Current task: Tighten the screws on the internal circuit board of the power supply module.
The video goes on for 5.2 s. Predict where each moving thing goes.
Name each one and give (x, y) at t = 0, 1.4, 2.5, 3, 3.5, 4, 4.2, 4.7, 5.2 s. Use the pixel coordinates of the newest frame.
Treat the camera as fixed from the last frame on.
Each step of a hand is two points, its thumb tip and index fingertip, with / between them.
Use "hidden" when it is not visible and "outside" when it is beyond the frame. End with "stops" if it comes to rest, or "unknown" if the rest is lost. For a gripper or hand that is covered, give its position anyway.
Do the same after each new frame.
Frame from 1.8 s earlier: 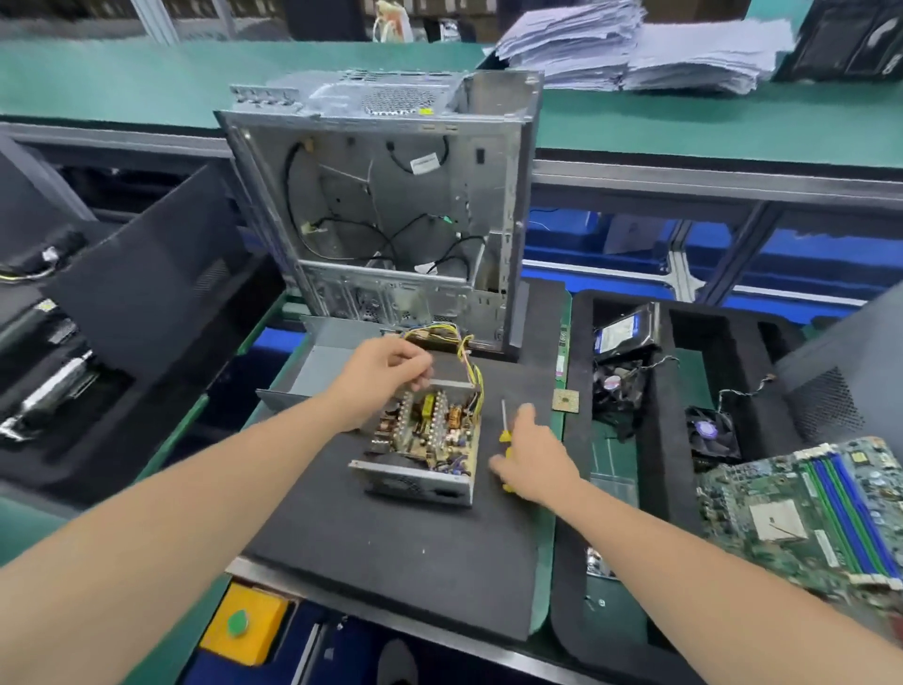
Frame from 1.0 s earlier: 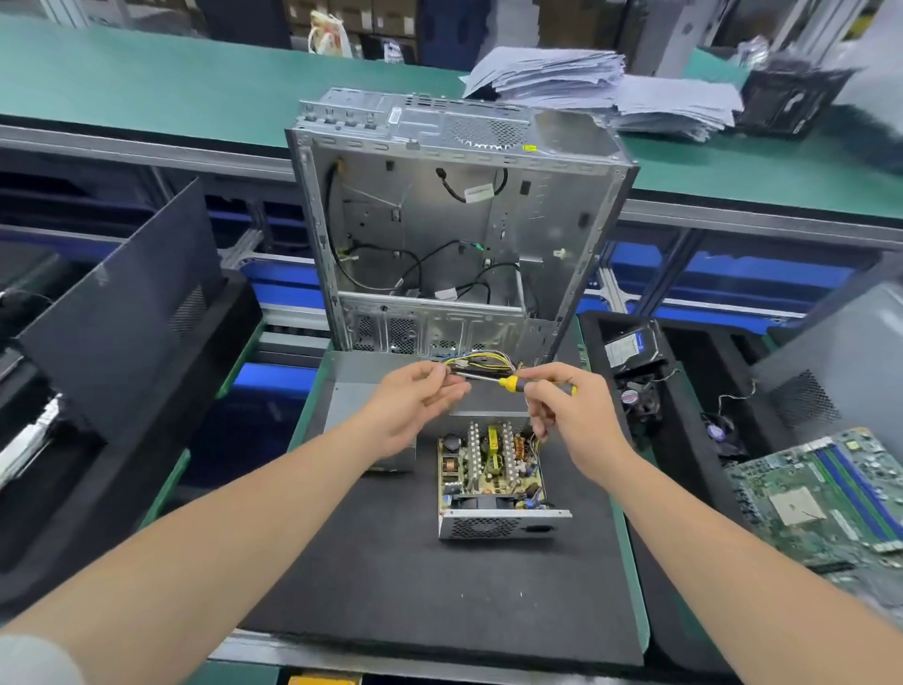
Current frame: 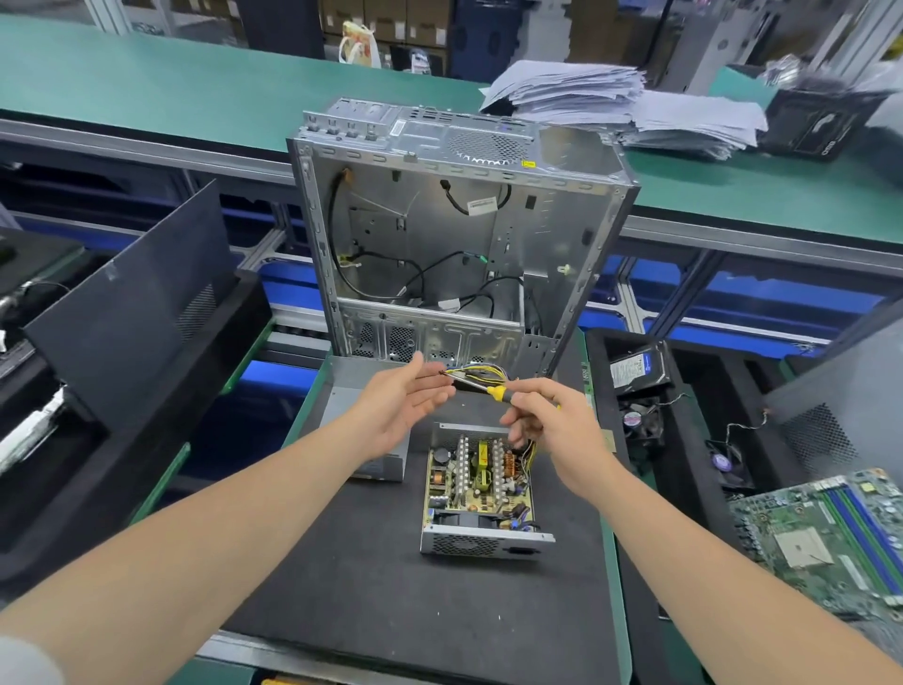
yellow and black screwdriver: (504, 394) (585, 381) (588, 399) (575, 444) (533, 456) (566, 458) (579, 457) (581, 459) (558, 468)
open power supply module with circuit board and wires: (481, 490) (530, 498) (559, 491) (556, 521) stops
left hand: (422, 355)/(445, 370) (520, 433)/(512, 398) (464, 508)/(487, 475) (485, 529)/(481, 512) (486, 528)/(474, 511) (495, 517)/(481, 492) (490, 511)/(477, 502) (504, 522)/(484, 507) (492, 528)/(483, 505)
right hand: (516, 398)/(503, 392) (598, 387)/(582, 381) (593, 387)/(582, 400) (557, 431)/(564, 447) (515, 456)/(521, 464) (562, 445)/(565, 456) (580, 437)/(580, 452) (585, 439)/(581, 454) (543, 467)/(544, 474)

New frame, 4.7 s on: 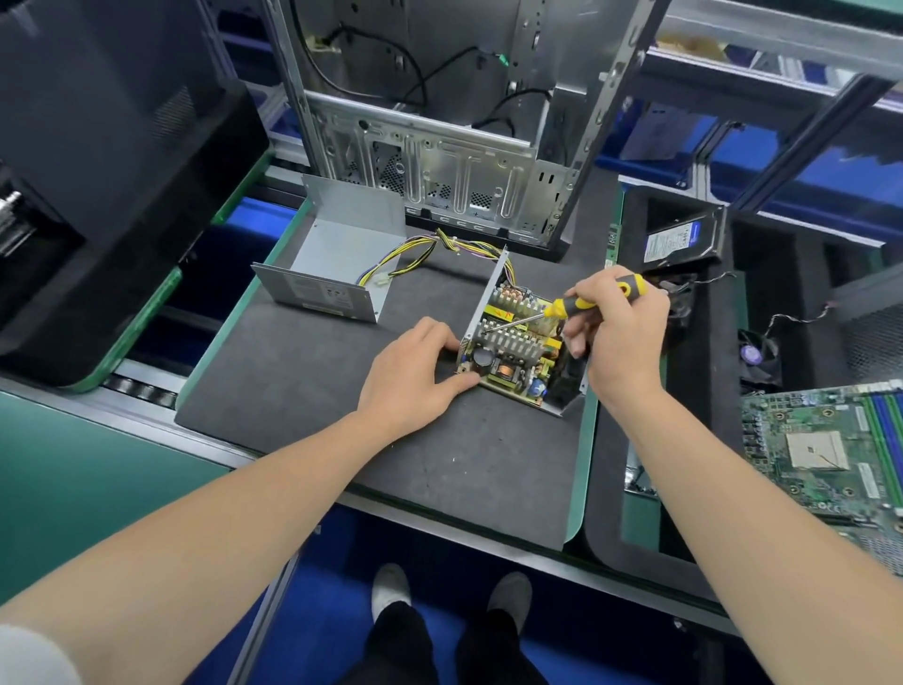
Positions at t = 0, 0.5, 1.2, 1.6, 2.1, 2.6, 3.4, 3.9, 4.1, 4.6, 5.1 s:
yellow and black screwdriver: (567, 306) (533, 308) (496, 323) (487, 321) (481, 322) (465, 326) (481, 324) (471, 338) (470, 330) (472, 325) (474, 334)
left hand: (476, 373)/(455, 356) (463, 379)/(456, 354) (462, 378)/(456, 354) stops
right hand: (578, 286)/(570, 303) (518, 309)/(517, 316) (480, 319)/(490, 327) (461, 322)/(484, 328) (468, 336)/(465, 324) (459, 336)/(450, 324) (473, 338)/(463, 324) (441, 342)/(461, 331) (451, 341)/(459, 325) (435, 335)/(480, 314) (470, 339)/(474, 326)

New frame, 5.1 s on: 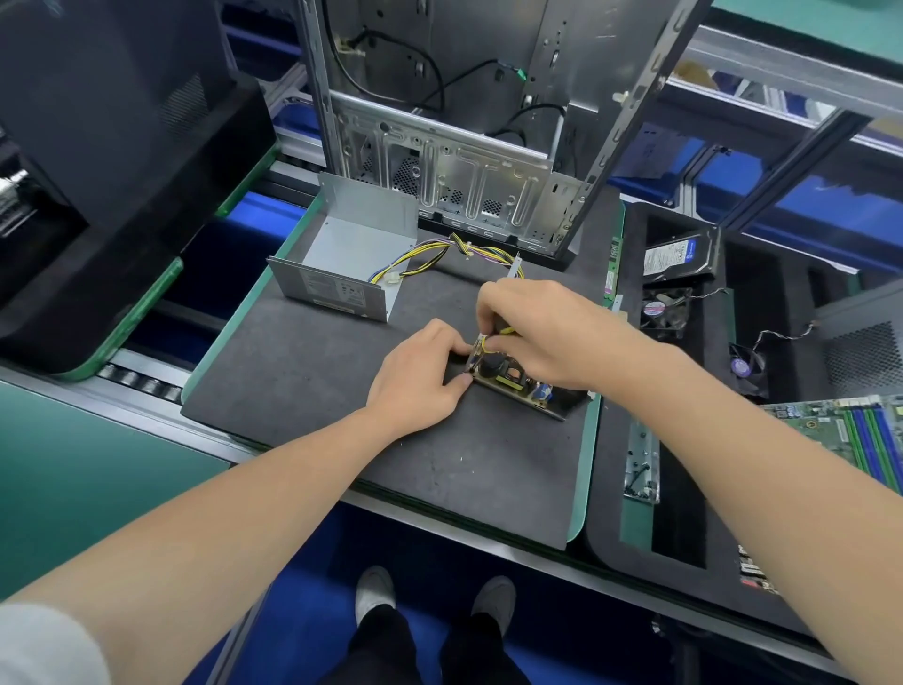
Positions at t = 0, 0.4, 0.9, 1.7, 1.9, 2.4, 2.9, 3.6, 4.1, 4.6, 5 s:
yellow and black screwdriver: (492, 336) (482, 340) (490, 332) (495, 337) (492, 331) (494, 339) (494, 344) (495, 341) (490, 342) (489, 340) (573, 275)
right hand: (488, 341)/(493, 329) (473, 333)/(474, 326) (481, 343)/(486, 333) (488, 353)/(488, 341) (475, 337)/(487, 329) (501, 343)/(491, 338) (496, 304)/(519, 322) (479, 307)/(514, 316) (493, 335)/(484, 330) (491, 337)/(483, 332) (590, 272)/(594, 272)

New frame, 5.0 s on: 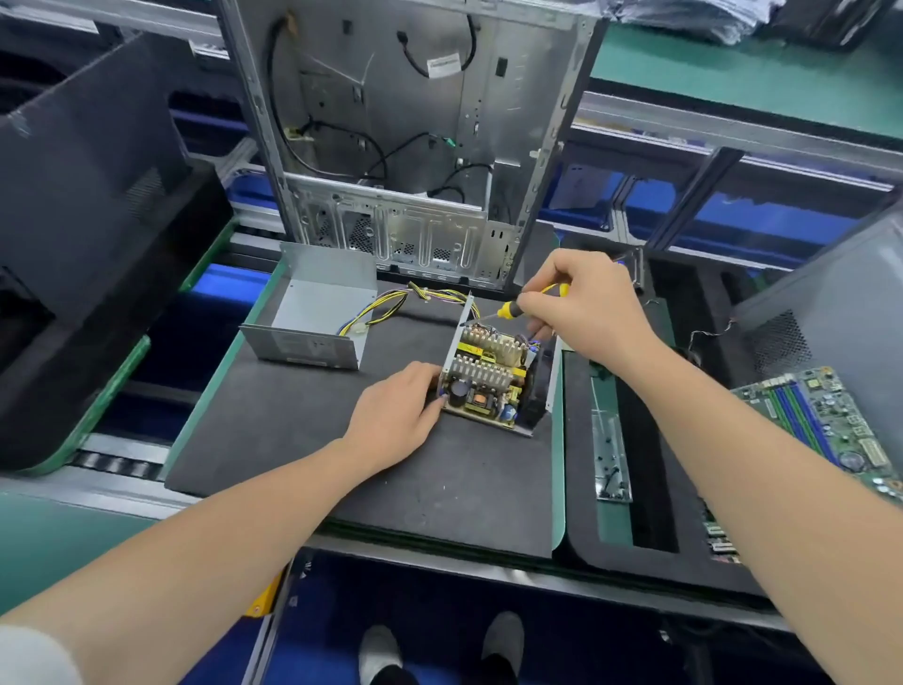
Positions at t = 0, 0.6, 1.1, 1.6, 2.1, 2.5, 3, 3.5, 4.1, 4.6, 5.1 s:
yellow and black screwdriver: (515, 306) (605, 325) (581, 397) (515, 391) (518, 384) (518, 384) (518, 384) (518, 384) (512, 384) (544, 352) (565, 312)
open power supply module with circuit board and wires: (497, 371) (505, 373) (480, 359) (450, 359) (433, 355) (433, 355) (433, 355) (433, 355) (434, 359) (432, 357) (477, 368)
left hand: (442, 395)/(439, 381) (462, 337)/(469, 305) (512, 391)/(506, 386) (469, 384)/(474, 376) (605, 403)/(613, 410) (606, 435)/(606, 445) (597, 438)/(611, 443) (616, 394)/(624, 391) (408, 329)/(401, 336) (371, 343)/(368, 362) (487, 382)/(486, 394)
right hand: (529, 302)/(532, 302) (606, 346)/(610, 323) (577, 411)/(573, 396) (507, 405)/(519, 387) (656, 411)/(656, 386) (657, 407)/(654, 384) (657, 407)/(655, 387) (655, 411)/(657, 389) (498, 413)/(524, 386) (524, 371)/(520, 365) (562, 331)/(559, 326)

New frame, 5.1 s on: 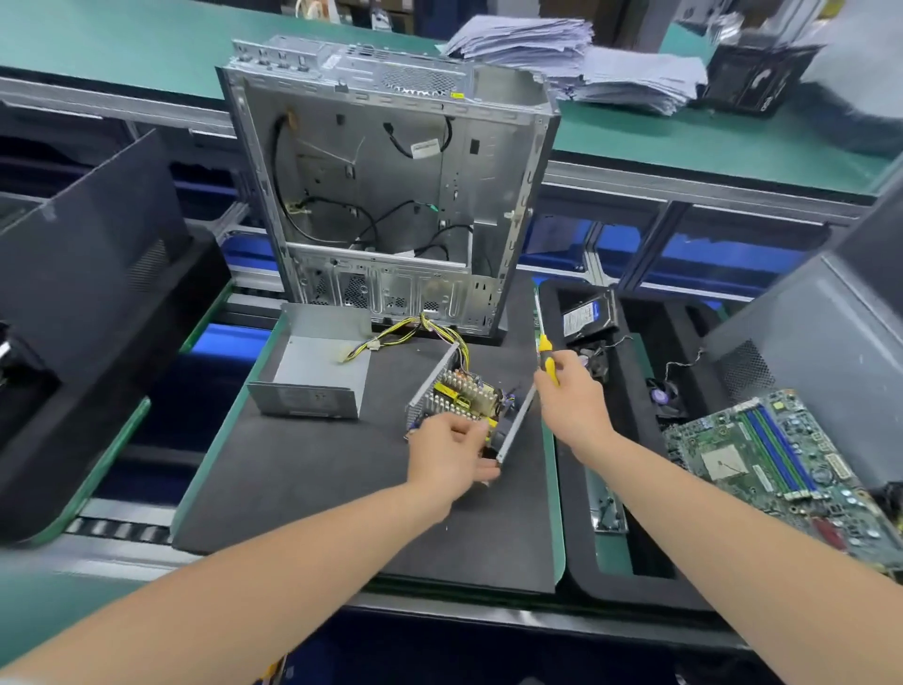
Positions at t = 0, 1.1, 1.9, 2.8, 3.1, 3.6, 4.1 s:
yellow and black screwdriver: (546, 353) (509, 352) (519, 356) (520, 362) (520, 362) (548, 378) (535, 408)
open power supply module with circuit board and wires: (470, 410) (486, 422) stops
left hand: (480, 422)/(480, 434) (439, 378)/(436, 372) (448, 377)/(445, 376) (451, 385)/(451, 386) (454, 381)/(453, 384) (494, 453)/(488, 408) (483, 472)/(491, 421)
right hand: (545, 371)/(542, 366) (526, 341)/(522, 348) (536, 348)/(532, 348) (529, 352)/(529, 356) (534, 342)/(531, 358) (548, 355)/(558, 368) (521, 403)/(534, 405)

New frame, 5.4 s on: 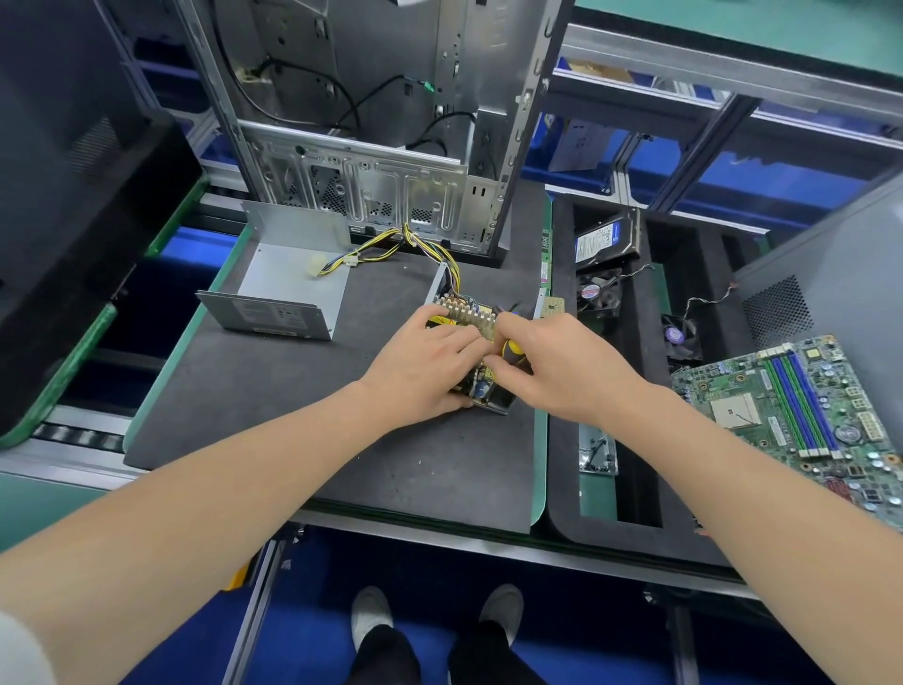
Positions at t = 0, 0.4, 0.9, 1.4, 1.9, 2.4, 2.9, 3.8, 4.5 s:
left hand: (467, 400)/(471, 355) (472, 399)/(473, 356) (510, 377)/(490, 367) (500, 381)/(482, 368) (496, 379)/(483, 373) (502, 384)/(487, 374) (498, 385)/(485, 377) (436, 357)/(476, 356) (438, 374)/(474, 364)
right hand: (488, 355)/(506, 351) (488, 366)/(486, 352) (480, 325)/(517, 333) (476, 343)/(504, 340) (501, 350)/(488, 345) (463, 321)/(537, 341) (476, 338)/(546, 340) (476, 368)/(517, 355) (501, 356)/(496, 344)

